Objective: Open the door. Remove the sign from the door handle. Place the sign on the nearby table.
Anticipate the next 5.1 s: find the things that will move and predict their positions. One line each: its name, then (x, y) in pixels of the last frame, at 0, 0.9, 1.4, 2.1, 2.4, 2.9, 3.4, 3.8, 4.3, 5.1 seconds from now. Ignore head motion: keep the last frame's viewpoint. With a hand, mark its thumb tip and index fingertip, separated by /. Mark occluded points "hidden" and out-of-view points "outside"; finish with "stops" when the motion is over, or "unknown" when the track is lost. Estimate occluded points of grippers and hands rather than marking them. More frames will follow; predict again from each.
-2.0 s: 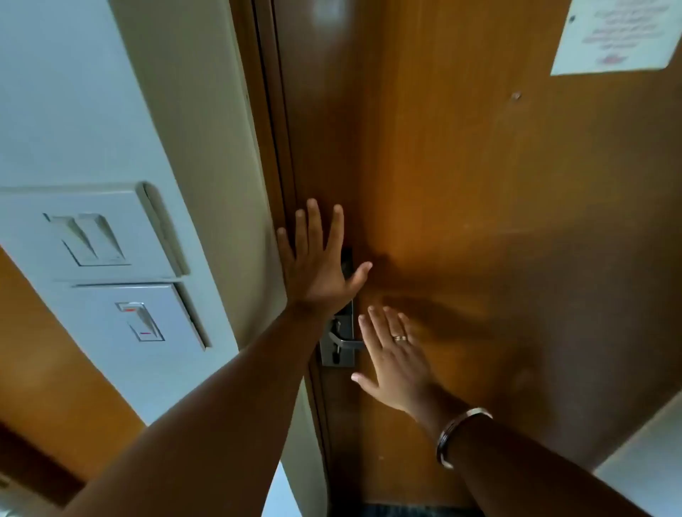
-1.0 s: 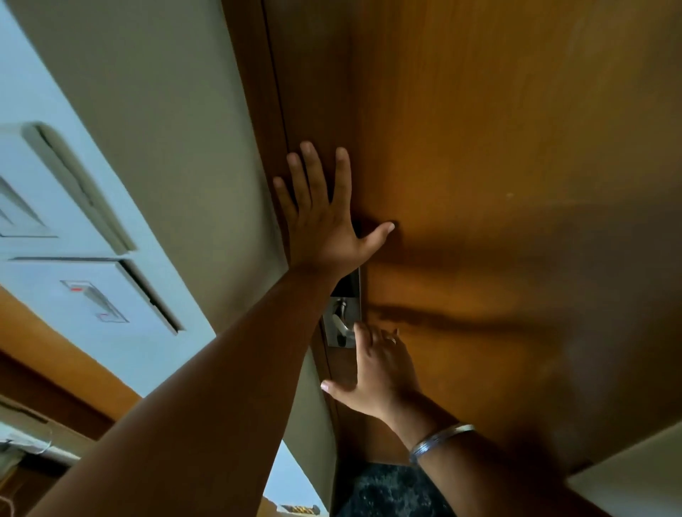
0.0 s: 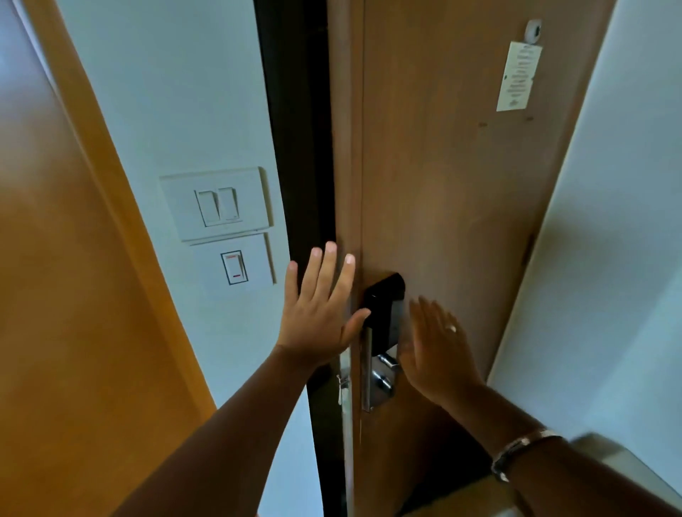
brown wooden door: (442, 245) (568, 330) (590, 348) (610, 334) (622, 329) (619, 327) (619, 323) (581, 327) (484, 319) (432, 264)
white door hanger sign: hidden hidden (493, 467) (507, 444) (480, 425) (479, 432) (509, 395) (435, 394) (360, 377) (312, 378)
left hand: (367, 306)/(348, 253) (488, 434)/(492, 375) (534, 460)/(531, 396) (508, 414)/(528, 366) (516, 403)/(532, 360) (520, 379)/(536, 376) (512, 359)/(512, 355) (444, 343)/(451, 343) (355, 339)/(353, 331) (285, 315)/(282, 320)
right hand: (402, 342)/(411, 300) (518, 265)/(616, 191) (597, 271)/outside (633, 280)/outside (644, 284)/outside (640, 284)/outside (638, 283)/outside (590, 274)/outside (457, 235)/(455, 190) (335, 386)/(335, 369)

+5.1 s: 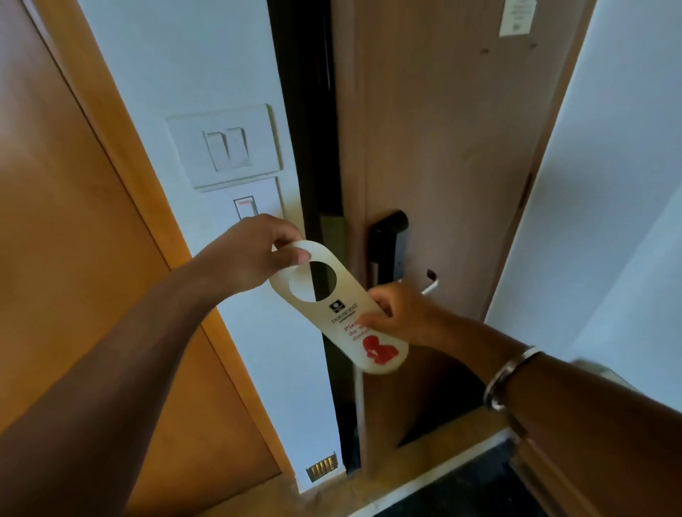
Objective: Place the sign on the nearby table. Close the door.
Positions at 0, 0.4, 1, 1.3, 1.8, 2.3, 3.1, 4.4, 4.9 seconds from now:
brown wooden door: (442, 203) (442, 203) (442, 203) (442, 203) (442, 203) (442, 203) (442, 203) (433, 105) (417, 103)
white door hanger sign: (340, 309) (469, 321) (627, 397) (623, 450) (612, 442) (596, 434) hidden hidden hidden
left hand: (311, 252)/(307, 257) (439, 289)/(439, 285) (572, 369)/(572, 366) (576, 415)/(571, 409) (581, 421)/(574, 417) (543, 409)/(533, 392) (411, 182)/(402, 125) (350, 160)/(333, 103) (346, 161)/(329, 106)
right hand: (358, 320)/(356, 306) (470, 330)/(472, 326) (639, 413)/(644, 415) (640, 466)/(646, 470) (615, 466)/(614, 446) (596, 464)/(586, 421) (424, 186)/(431, 132) (373, 165)/(381, 112) (371, 163)/(377, 112)

